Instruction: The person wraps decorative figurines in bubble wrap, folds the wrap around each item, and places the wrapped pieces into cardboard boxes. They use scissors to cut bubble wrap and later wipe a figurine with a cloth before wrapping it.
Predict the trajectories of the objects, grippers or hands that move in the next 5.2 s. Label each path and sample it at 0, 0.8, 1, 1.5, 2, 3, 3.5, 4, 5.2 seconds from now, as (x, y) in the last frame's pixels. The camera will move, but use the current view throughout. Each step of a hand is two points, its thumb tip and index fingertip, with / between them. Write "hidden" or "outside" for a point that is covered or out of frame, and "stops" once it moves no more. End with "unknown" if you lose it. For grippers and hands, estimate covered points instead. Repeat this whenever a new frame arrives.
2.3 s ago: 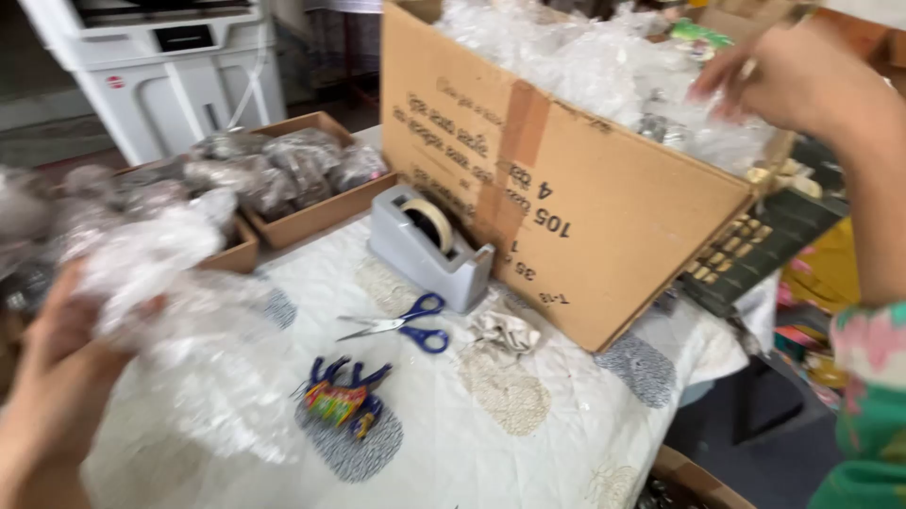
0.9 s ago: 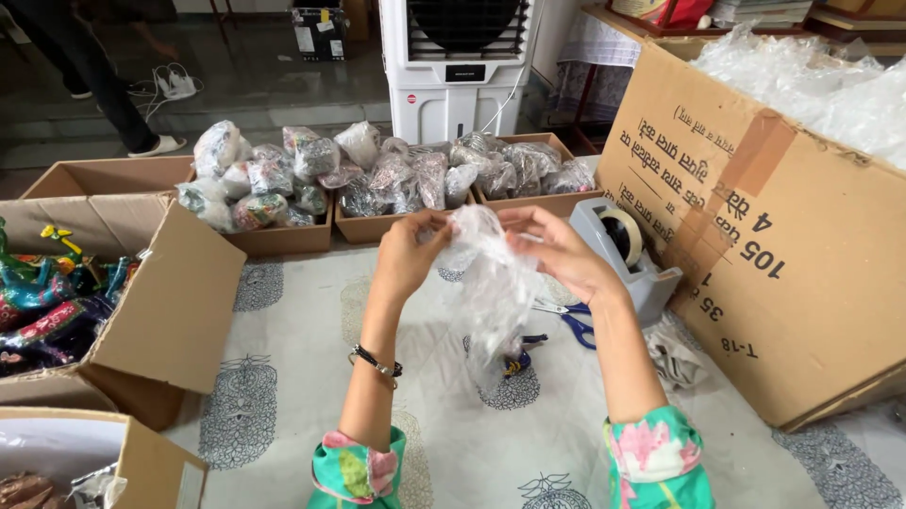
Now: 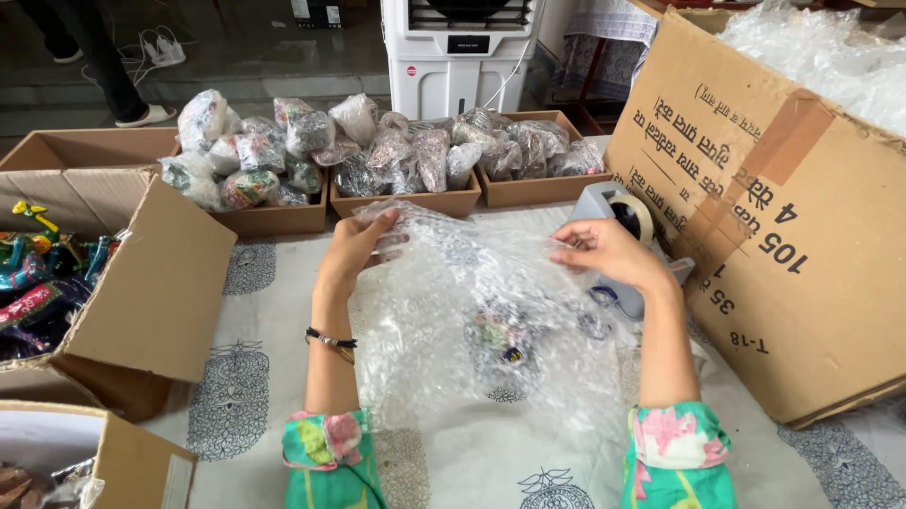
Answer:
clear bubble wrap sheet: (481, 311) (468, 328) (460, 323) (465, 318) (468, 329) (467, 325) (471, 314) (454, 320) (384, 287)
left hand: (392, 211)/(399, 221) (389, 228)/(387, 240) (386, 216)/(386, 234) (374, 227)/(374, 246) (386, 204)/(371, 207) (479, 322)/(454, 256) (468, 259)/(468, 234) (475, 346)/(443, 296) (448, 337)/(406, 286)
right hand: (556, 254)/(551, 243) (525, 238)/(539, 209) (489, 274)/(493, 250) (505, 268)/(505, 250) (508, 263)/(513, 259) (494, 281)/(488, 268) (493, 288)/(494, 264) (515, 318)/(506, 302) (496, 359)/(503, 314)

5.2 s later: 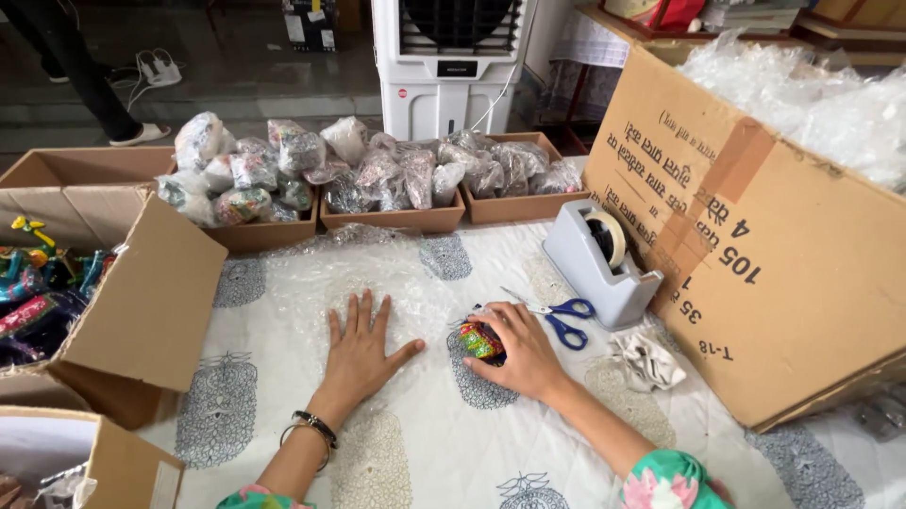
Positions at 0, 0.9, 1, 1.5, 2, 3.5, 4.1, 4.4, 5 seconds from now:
clear bubble wrap sheet: (361, 297) (479, 342) (481, 347) (486, 363) (486, 366) (464, 347) (464, 333) (471, 330) (487, 339)
blue painted elephant figurine: (483, 339) (487, 331) (479, 347) (477, 358) (481, 364) (478, 361) (478, 361) (478, 361) (484, 381)
left hand: (422, 345)/(383, 296) (495, 417)/(451, 317) (468, 383)/(424, 295) (474, 399)/(444, 318) (477, 426)/(442, 311) (473, 455)/(451, 419) (460, 424)/(461, 422) (447, 364)/(444, 357) (469, 356)/(467, 349)
right hand: (467, 364)/(474, 321) (479, 355)/(492, 321) (475, 374)/(484, 341) (494, 400)/(492, 342) (498, 394)/(489, 348) (524, 433)/(510, 410) (503, 397)/(501, 385) (505, 361)/(509, 348) (499, 366)/(504, 355)

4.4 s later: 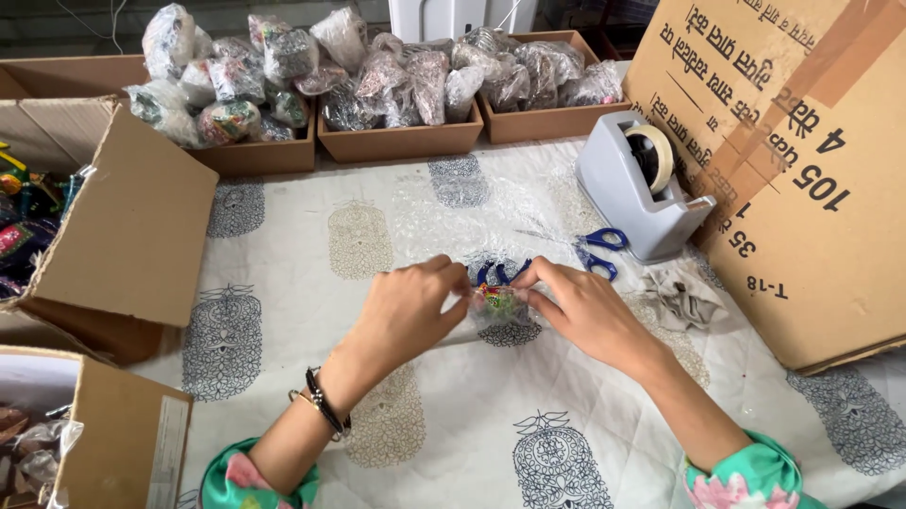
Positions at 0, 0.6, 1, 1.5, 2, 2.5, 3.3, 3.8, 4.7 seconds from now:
clear bubble wrap sheet: (488, 262) (507, 272) (511, 281) (517, 292) (516, 288) (514, 287) (510, 289) (491, 284) (487, 288)
blue painted elephant figurine: (497, 294) (501, 316) (506, 334) (501, 341) stops
left hand: (462, 298)/(458, 291) (486, 290)/(484, 282) (496, 291)/(495, 283) (509, 285)/(509, 276) (506, 286)/(503, 277) (511, 287)/(502, 277) (507, 295)/(498, 287) (493, 301)/(490, 287) (498, 262)/(483, 252)
right hand: (525, 296)/(531, 282) (518, 300)/(524, 289) (516, 312)/(515, 302) (515, 314)/(515, 289) (523, 318)/(515, 284) (522, 314)/(524, 283) (512, 312)/(506, 277) (512, 341)/(526, 317) (506, 334)/(508, 325)

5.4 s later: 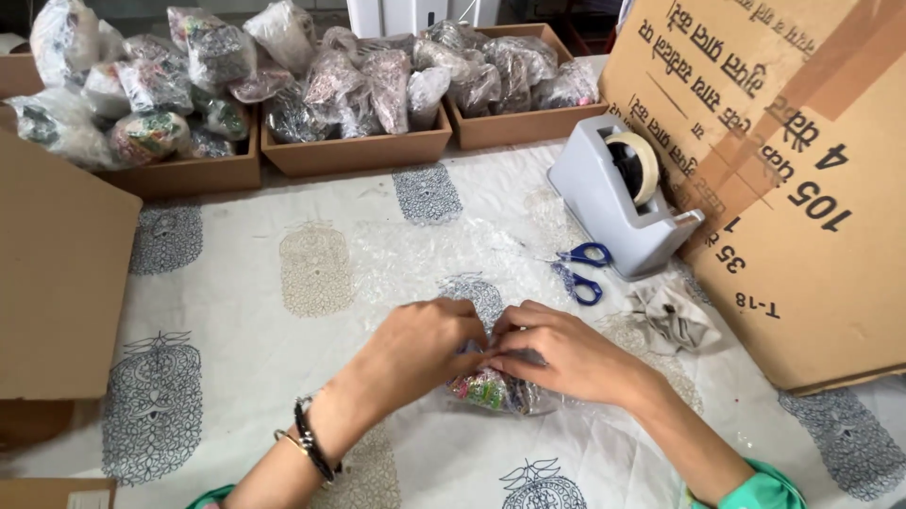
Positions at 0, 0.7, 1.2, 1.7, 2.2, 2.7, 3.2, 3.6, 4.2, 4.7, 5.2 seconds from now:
clear bubble wrap sheet: (474, 311) (463, 319) (472, 329) (477, 329) (480, 322) (483, 319) (488, 315) (498, 322) (497, 326) (508, 327) (528, 332)
blue painted elephant figurine: (494, 387) (489, 379) (500, 386) (508, 379) (504, 356) (500, 341) (499, 328) (494, 338) (498, 331) (513, 343) (516, 346)
left hand: (486, 362)/(478, 350) (482, 423)/(456, 365) (469, 427)/(468, 371) (477, 396)/(467, 370) (474, 389)/(465, 340) (481, 376)/(462, 352) (480, 359)/(464, 337) (469, 391)/(479, 298) (385, 365)/(410, 309) (527, 378)/(522, 300) (527, 375)/(525, 301)
right hand: (500, 371)/(496, 358) (504, 424)/(493, 351) (523, 416)/(501, 357) (527, 416)/(499, 362) (510, 394)/(505, 338) (507, 374)/(509, 328) (508, 351)/(541, 336) (514, 337)/(529, 333) (521, 323)/(543, 331) (521, 320)/(542, 304) (616, 289)/(613, 253)

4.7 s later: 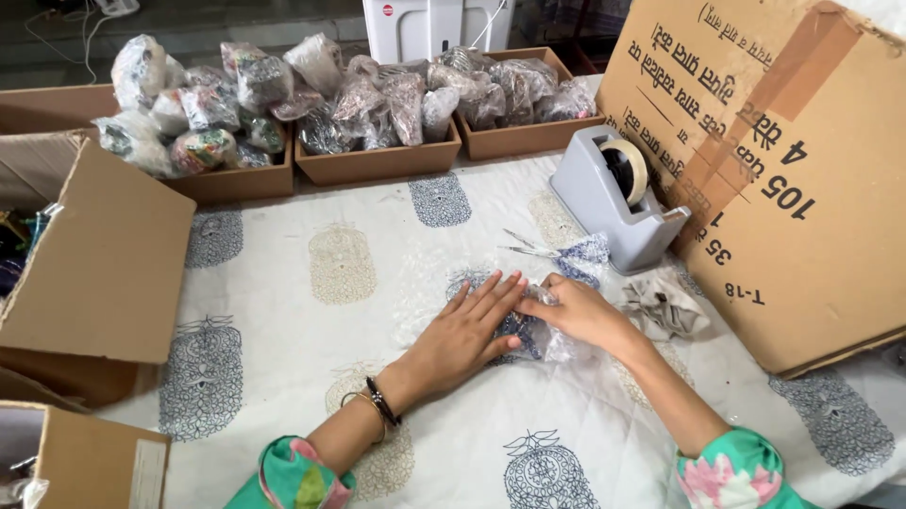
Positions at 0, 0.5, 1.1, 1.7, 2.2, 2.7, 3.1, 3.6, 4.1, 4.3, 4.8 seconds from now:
clear bubble wrap sheet: (510, 311) (525, 312) (511, 304) (509, 300) (518, 296) (517, 304) (511, 313) (513, 324) (515, 327) (508, 327) (506, 331)
left hand: (524, 351)/(520, 284) (524, 348)/(523, 285) (509, 374)/(495, 268) (396, 271)/(381, 224) (513, 268)/(496, 242) (517, 262)/(501, 257) (515, 285)/(496, 284) (493, 308)/(503, 308) (533, 377)/(507, 332) (491, 363)/(505, 323) (497, 371)/(505, 339)
right hand: (522, 306)/(542, 295) (604, 273)/(601, 242) (521, 388)/(533, 284) (518, 387)/(534, 284) (515, 388)/(536, 287) (515, 390)/(527, 290) (516, 364)/(525, 297) (533, 364)/(530, 302) (543, 362)/(513, 306) (556, 393)/(514, 311) (539, 364)/(525, 324)

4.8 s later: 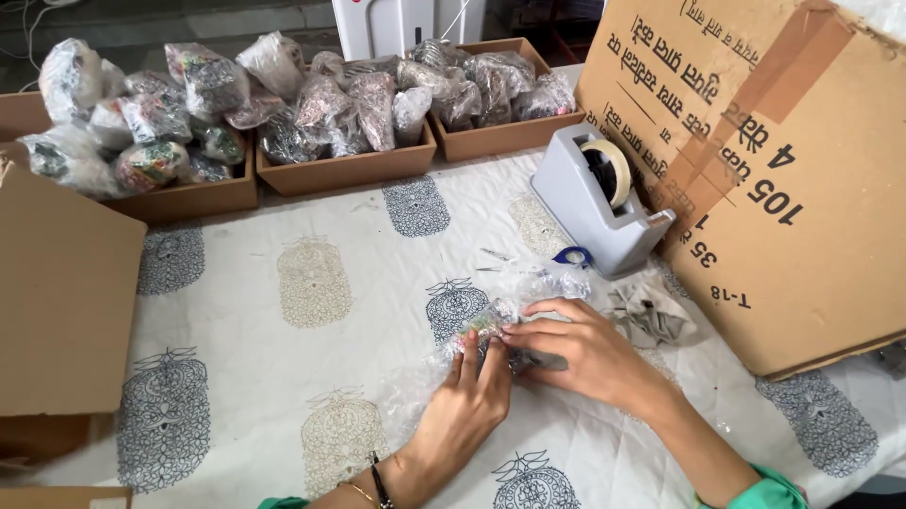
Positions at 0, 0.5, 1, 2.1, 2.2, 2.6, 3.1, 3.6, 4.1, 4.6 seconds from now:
clear bubble wrap sheet: (491, 344) (490, 338) (492, 346) (494, 350) (492, 357) (485, 366) (498, 354) (488, 358) (490, 354) (510, 351)
blue painted elephant figurine: (495, 346) (488, 343) (493, 350) (494, 357) (494, 360) (488, 369) hidden hidden hidden hidden
left hand: (483, 385)/(490, 352) (477, 402)/(488, 359) (475, 419)/(501, 362) (529, 276)/(525, 268) (518, 296)/(516, 287) (479, 349)/(488, 333) (497, 410)/(492, 342) (488, 394)/(489, 346) (494, 374)/(493, 321) (498, 381)/(505, 333)
right hand: (526, 378)/(510, 337) (525, 391)/(518, 345) (526, 384)/(508, 348) (529, 383)/(517, 352) (528, 386)/(517, 352) (526, 386)/(529, 361) (531, 382)/(531, 361) (504, 404)/(485, 336) (522, 357)/(507, 342) (538, 345)/(526, 336)

